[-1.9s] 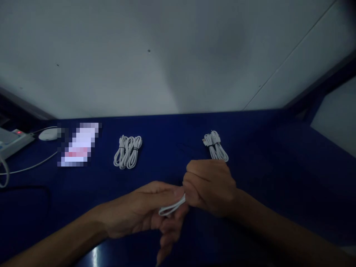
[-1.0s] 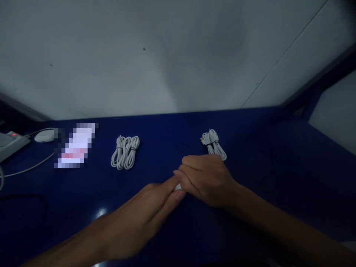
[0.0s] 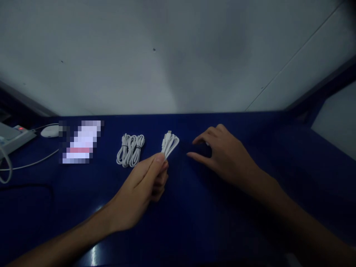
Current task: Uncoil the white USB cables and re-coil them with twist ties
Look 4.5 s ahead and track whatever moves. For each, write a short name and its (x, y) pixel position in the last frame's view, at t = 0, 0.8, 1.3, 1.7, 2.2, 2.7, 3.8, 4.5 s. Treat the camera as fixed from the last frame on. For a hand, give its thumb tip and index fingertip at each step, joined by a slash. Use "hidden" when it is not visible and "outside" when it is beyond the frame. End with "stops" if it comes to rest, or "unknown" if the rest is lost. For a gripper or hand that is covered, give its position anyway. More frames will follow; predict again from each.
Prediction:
white USB cable: (165, 154) (165, 152) (175, 160) (175, 159) (174, 157) (174, 156) (176, 158) (172, 153)
black twist tie: hidden (181, 144) (185, 139) (186, 142) (185, 140) (178, 149) (171, 167) (172, 159)
left hand: (167, 155)/(155, 179) (168, 155)/(159, 177) (175, 165)/(170, 186) (175, 165)/(168, 186) (174, 161)/(168, 184) (175, 162)/(169, 183) (173, 166)/(173, 179) (164, 158)/(153, 184)
right hand: (190, 153)/(196, 145) (189, 148)/(189, 149) (191, 140)/(188, 141) (191, 143)/(189, 146) (188, 148)/(189, 148) (185, 159)/(187, 160) (184, 179)/(185, 175) (184, 167)/(184, 164)

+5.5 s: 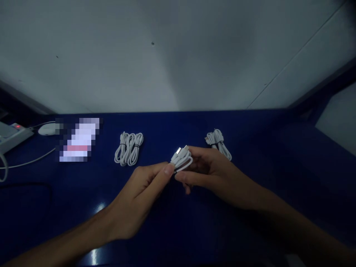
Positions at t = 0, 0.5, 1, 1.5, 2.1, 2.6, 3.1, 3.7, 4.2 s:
white USB cable: (177, 162) (176, 160) (171, 160) (173, 167) (171, 163) (172, 165) (176, 168) (171, 169) (173, 161)
black twist tie: (174, 171) (172, 167) (171, 160) (175, 156) (172, 169) (174, 165) (179, 174) (176, 167) (177, 159)
left hand: (172, 168)/(177, 195) (166, 165)/(171, 193) (167, 159)/(173, 183) (170, 164)/(175, 140) (174, 165)/(174, 173) (170, 165)/(178, 149) (178, 178)/(177, 176) (174, 166)/(173, 169) (172, 165)/(174, 160)
right hand: (174, 185)/(177, 177) (171, 178)/(168, 175) (176, 163)/(174, 171) (178, 165)/(179, 169) (173, 172)/(176, 176) (177, 172)/(178, 176) (177, 179)/(181, 185) (177, 173)/(176, 173) (181, 162)/(182, 162)

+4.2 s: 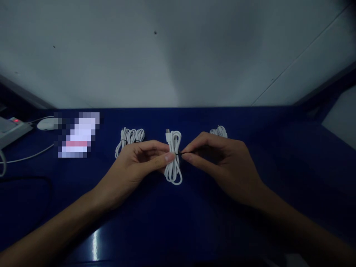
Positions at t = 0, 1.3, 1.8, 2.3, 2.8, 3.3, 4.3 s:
left hand: (173, 160)/(175, 155) (175, 160)/(172, 159) (175, 158)/(187, 159) (175, 158)/(186, 151) (171, 153)/(177, 143) (175, 156)/(185, 158) (175, 157)/(173, 146)

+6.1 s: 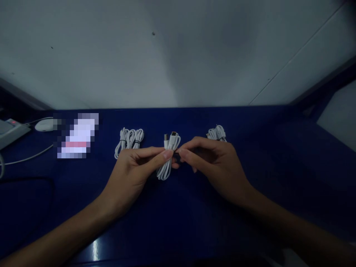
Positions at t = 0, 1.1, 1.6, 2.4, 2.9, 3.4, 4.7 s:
white USB cable: (169, 156) (171, 157) (177, 161) (176, 160) (176, 157) (177, 154) (173, 162)
black twist tie: (175, 154) (174, 157) (177, 162) (176, 161) (176, 155) (176, 153) (175, 161)
left hand: (172, 154)/(181, 154) (173, 153)/(184, 160) (176, 154)/(185, 186) (175, 153)/(178, 184) (176, 153)/(179, 181) (172, 152)/(179, 175) (177, 167)/(183, 158)
right hand: (177, 154)/(176, 156) (174, 162)/(184, 159) (176, 167)/(176, 153) (174, 162)/(178, 160) (178, 149)/(178, 155) (179, 151)/(175, 147) (179, 152)/(181, 159)

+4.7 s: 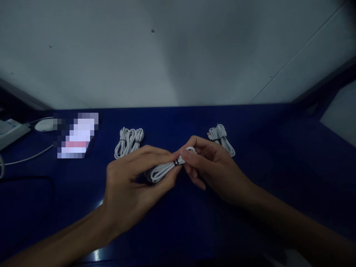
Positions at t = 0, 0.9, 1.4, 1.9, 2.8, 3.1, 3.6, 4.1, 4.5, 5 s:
white USB cable: (173, 164) (173, 161) (172, 163) (172, 162) (173, 162) (175, 161) (173, 159) (173, 160) (172, 161) (172, 157)
black twist tie: (176, 162) (175, 160) (175, 162) (175, 160) (175, 160) (177, 160) (175, 157) (174, 159) (175, 159) (172, 155)
left hand: (177, 169)/(184, 160) (178, 167)/(181, 153) (179, 170)/(181, 161) (178, 167)/(181, 158) (178, 166)/(181, 158) (178, 167)/(182, 157) (177, 164)/(177, 154) (177, 167)/(177, 158) (178, 166)/(178, 157) (177, 161)/(176, 156)
right hand: (180, 153)/(181, 160) (181, 151)/(184, 159) (178, 152)/(184, 162) (180, 153)/(182, 159) (181, 154)/(183, 161) (178, 154)/(188, 162) (178, 155)/(176, 154) (179, 154)/(176, 156) (179, 156)/(175, 156) (177, 157)/(174, 151)

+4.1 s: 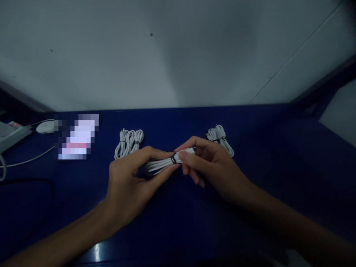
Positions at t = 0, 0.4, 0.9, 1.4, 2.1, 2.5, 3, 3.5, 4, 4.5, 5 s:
white USB cable: (171, 160) (171, 161) (170, 157) (175, 156) (176, 160) (181, 164) (183, 170) (180, 167) (178, 164) (185, 161) (181, 159)
black twist tie: (173, 159) (173, 159) (171, 155) (176, 154) (178, 160) (182, 164) (184, 170) (181, 166) (178, 163) (185, 159) (181, 156)
left hand: (176, 167)/(175, 158) (176, 167)/(176, 157) (176, 161)/(175, 157) (176, 164)/(176, 153) (171, 159)/(161, 183) (174, 160)/(164, 188) (176, 162)/(166, 193) (184, 174)/(175, 184) (184, 169)/(177, 188) (186, 176)/(188, 169) (181, 165)/(196, 174)
right hand: (177, 155)/(174, 157) (177, 156)/(174, 156) (176, 157)/(173, 151) (180, 148)/(180, 153) (181, 149)/(176, 161) (185, 151)/(190, 166) (187, 152)/(195, 176) (177, 161)/(183, 167) (180, 164)/(182, 161) (181, 150)/(181, 156) (181, 151)/(175, 152)

